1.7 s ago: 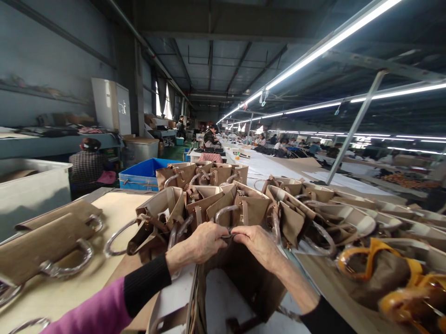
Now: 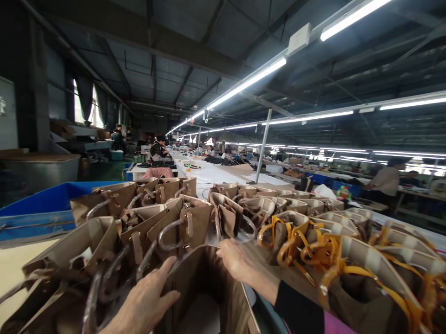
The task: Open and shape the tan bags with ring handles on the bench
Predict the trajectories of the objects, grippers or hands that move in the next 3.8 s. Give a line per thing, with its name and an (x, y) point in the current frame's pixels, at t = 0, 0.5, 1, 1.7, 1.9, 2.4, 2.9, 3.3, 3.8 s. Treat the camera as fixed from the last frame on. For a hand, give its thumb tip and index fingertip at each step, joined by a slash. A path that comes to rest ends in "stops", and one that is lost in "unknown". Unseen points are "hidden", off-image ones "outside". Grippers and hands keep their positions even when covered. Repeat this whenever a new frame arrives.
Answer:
tan bag with ring handles: (202, 292) (200, 280) (197, 304) (183, 300) (184, 297) (187, 301) (186, 303) (185, 305) (182, 303)
right hand: (217, 253)/(220, 262) (227, 261)/(226, 265) (212, 258)/(218, 264) (192, 248)/(197, 257) (194, 249)/(201, 258) (200, 253)/(208, 264) (189, 256)/(200, 261) (182, 260)/(192, 264) (177, 262)/(186, 270)

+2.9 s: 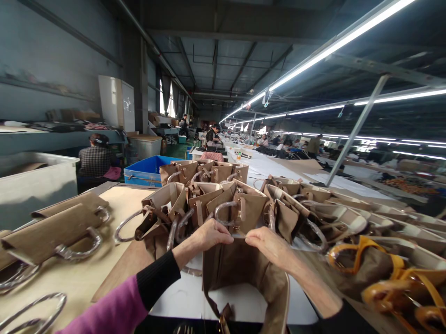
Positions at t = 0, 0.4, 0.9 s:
left hand: (233, 241)/(231, 245) (232, 243)/(230, 247) (218, 232)/(211, 246)
right hand: (248, 240)/(259, 248) (241, 240)/(251, 248) (236, 240)/(244, 251)

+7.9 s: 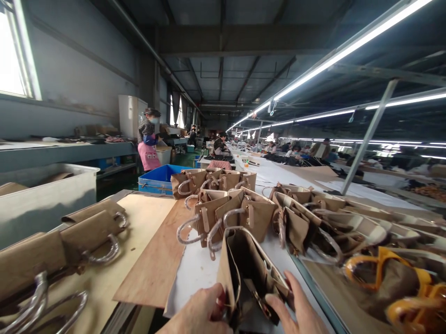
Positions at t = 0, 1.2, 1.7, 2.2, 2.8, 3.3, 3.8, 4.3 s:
tan bag with ring handles: (251, 278) (249, 293) (254, 280) (253, 286) (257, 289) (258, 288) (253, 292) (250, 287)
left hand: outside/(227, 317) (259, 257)/(270, 262) (257, 253)/(262, 259) (257, 260)/(263, 263) (261, 265)/(271, 262) (262, 263)/(279, 270) (261, 268)/(264, 276) unknown

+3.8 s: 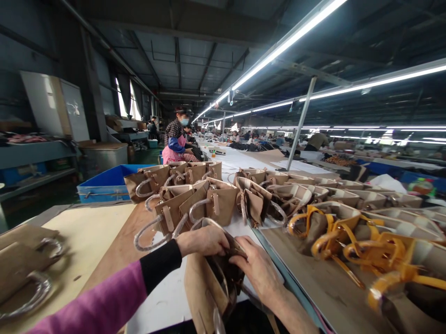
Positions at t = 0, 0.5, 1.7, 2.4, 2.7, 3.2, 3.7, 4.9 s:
right hand: (237, 258)/(233, 251) (233, 250)/(229, 250) (248, 254)/(242, 252) (249, 252)/(243, 252) (245, 252)/(242, 239) (232, 249)/(230, 247) (227, 239)/(230, 247) (244, 257)/(243, 250)

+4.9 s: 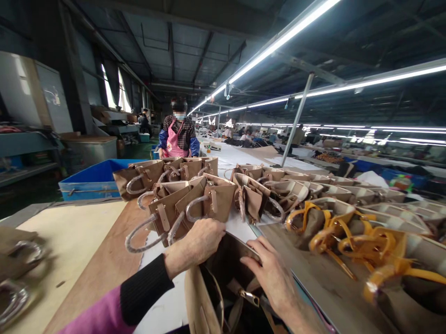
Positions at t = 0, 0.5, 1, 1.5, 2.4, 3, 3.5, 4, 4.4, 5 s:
tan bag with ring handles: (226, 283) (228, 284) (225, 284) (231, 287) (220, 275) (219, 271) (215, 275) stops
right hand: (246, 257)/(246, 250) (253, 258)/(253, 259) (255, 250)/(254, 260) (258, 255)/(256, 266) (227, 247)/(226, 246) (239, 254)/(242, 261) (236, 238)/(235, 241) (235, 237)/(233, 238) (233, 238)/(234, 242) (234, 232)/(234, 240)

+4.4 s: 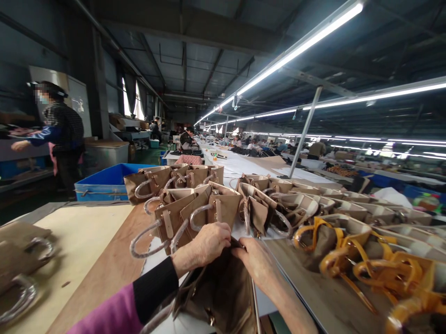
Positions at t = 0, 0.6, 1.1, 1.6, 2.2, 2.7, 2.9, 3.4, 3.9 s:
tan bag with ring handles: (220, 289) (217, 289) (217, 289) (218, 285) (214, 284) (220, 289) (221, 293) (209, 287) (207, 289)
left hand: (228, 241)/(229, 249) (228, 239)/(226, 246) (224, 237)/(229, 233) (220, 239)/(223, 241) (218, 236)/(221, 239) (199, 290)/(199, 263) (190, 295)/(190, 286) (184, 281)/(188, 272) (184, 264)/(181, 274)
right hand: (236, 250)/(237, 255) (237, 244)/(238, 253) (234, 243)/(232, 244) (231, 237)/(232, 246) (228, 235)/(226, 240) (223, 240)/(220, 244) (226, 241)/(222, 247) (231, 246)/(230, 257) (229, 247)/(229, 258)

